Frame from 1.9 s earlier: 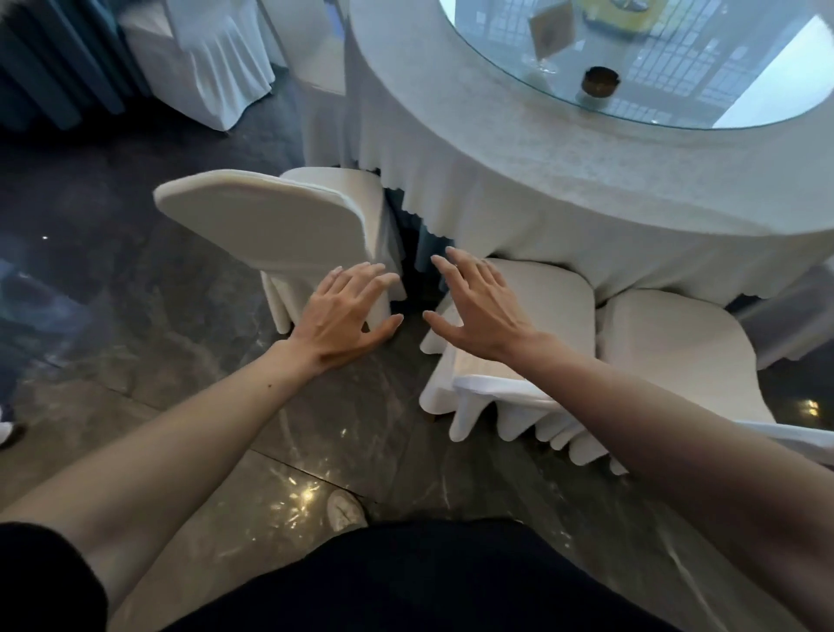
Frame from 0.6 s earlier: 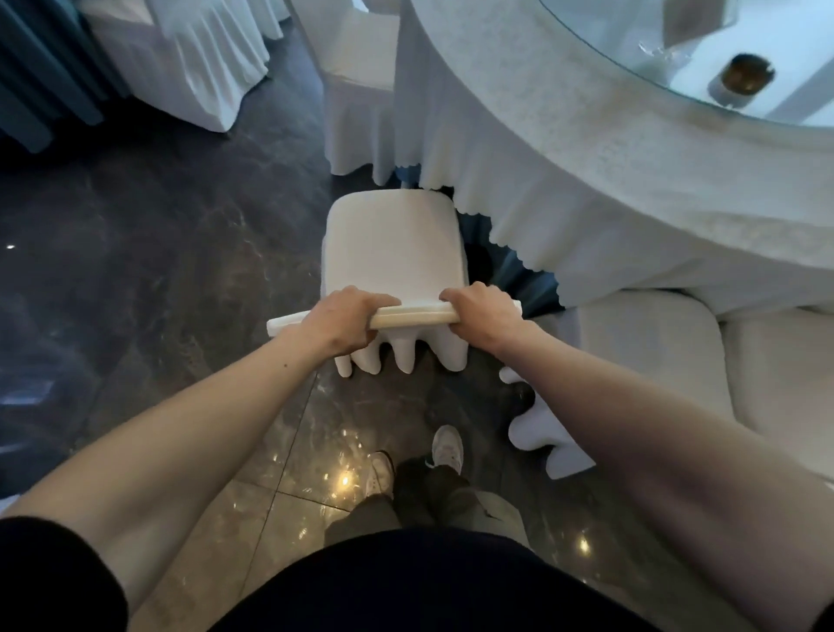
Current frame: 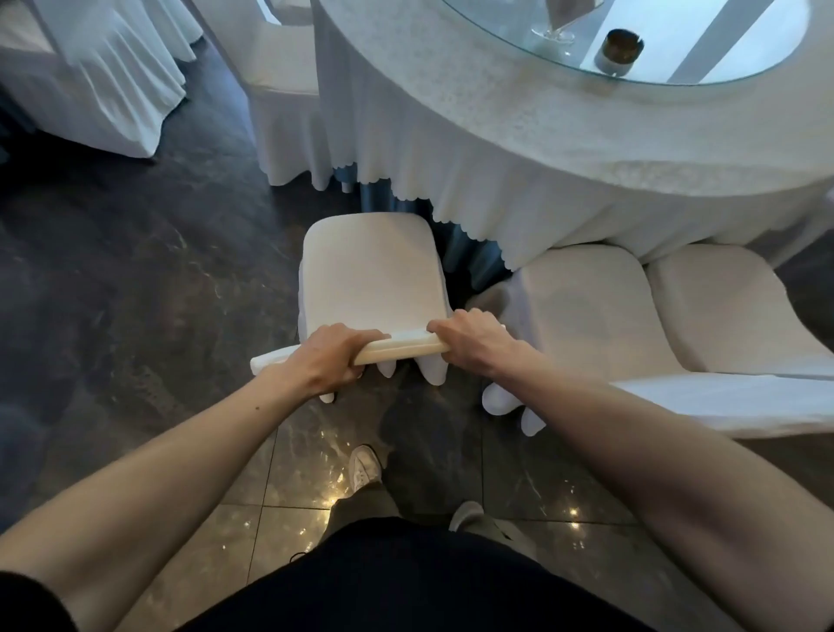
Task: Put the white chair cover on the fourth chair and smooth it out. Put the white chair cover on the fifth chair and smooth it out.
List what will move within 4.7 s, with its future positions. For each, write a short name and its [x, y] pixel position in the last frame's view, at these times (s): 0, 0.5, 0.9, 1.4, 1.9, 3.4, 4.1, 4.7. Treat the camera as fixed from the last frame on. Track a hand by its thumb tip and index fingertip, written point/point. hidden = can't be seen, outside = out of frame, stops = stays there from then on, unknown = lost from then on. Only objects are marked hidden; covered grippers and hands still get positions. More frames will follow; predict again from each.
white covered banquet chair: [374, 302] [433, 366] [459, 376] [468, 352] [463, 344] [470, 329] stops
left hand: [359, 362]/[391, 339] [445, 462]/[472, 435] [494, 473]/[523, 448] [505, 449]/[535, 425] [505, 437]/[537, 420] [726, 429]/[718, 386] outside outside
right hand: [445, 342]/[437, 336] [532, 438]/[520, 427] [574, 455]/[565, 442] [589, 431]/[579, 420] [588, 422]/[579, 410] [753, 421]/[771, 379] outside outside

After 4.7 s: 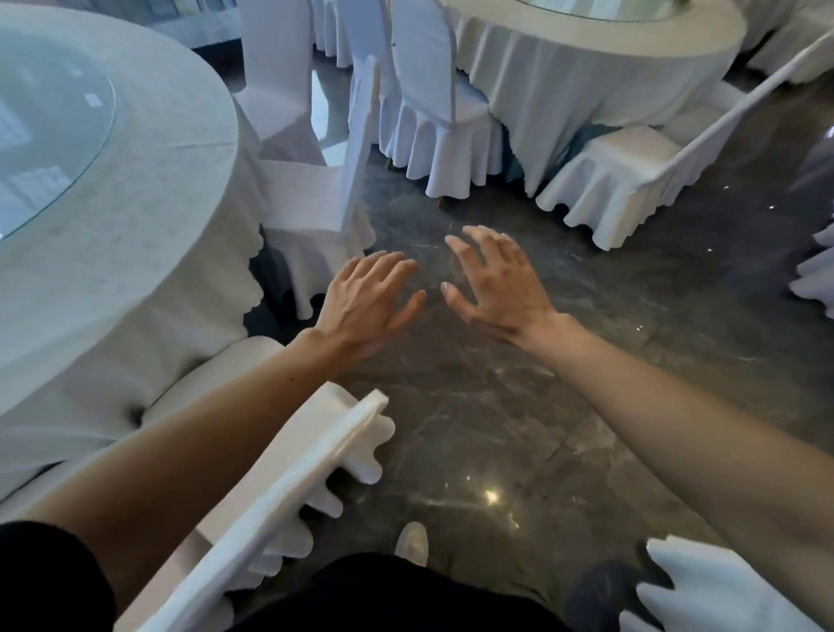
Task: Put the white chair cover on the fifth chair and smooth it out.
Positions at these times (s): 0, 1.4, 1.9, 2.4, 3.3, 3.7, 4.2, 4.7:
white covered banquet chair: [317, 202] [317, 202] [311, 192] [316, 194] [325, 173] [317, 178] stops
left hand: [421, 284]/[411, 261] [387, 81]/[364, 63] [377, 83]/[369, 82] [382, 89]/[379, 87] [381, 43]/[377, 46] [371, 47]/[368, 49] [356, 12]/[344, 29] outside
right hand: [448, 277]/[456, 230] [388, 68]/[362, 45] [380, 74]/[365, 71] [375, 69]/[369, 78] [363, 39]/[362, 44] [353, 40]/[350, 47] [352, 31]/[335, 37] outside

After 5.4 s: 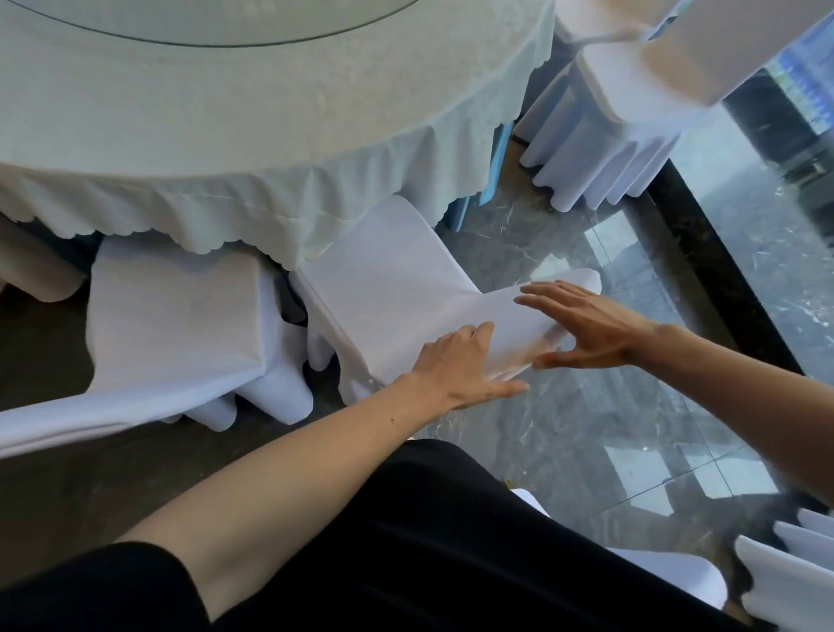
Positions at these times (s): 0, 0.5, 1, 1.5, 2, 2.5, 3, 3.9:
white covered banquet chair: [410, 306] [415, 309] [404, 312] [384, 312] [359, 302] [353, 306] stops
left hand: [522, 386]/[488, 328] [485, 385]/[510, 338] [443, 403]/[477, 361] [371, 411]/[419, 368] [287, 391]/[341, 359] [279, 401]/[331, 376] [284, 402]/[326, 380] [295, 411]/[318, 381]
right hand: [531, 362]/[517, 300] [563, 334]/[538, 318] [534, 355]/[522, 350] [466, 379]/[447, 366] [380, 373]/[371, 364] [382, 382]/[366, 372] [383, 390]/[365, 379] [338, 408]/[327, 384]

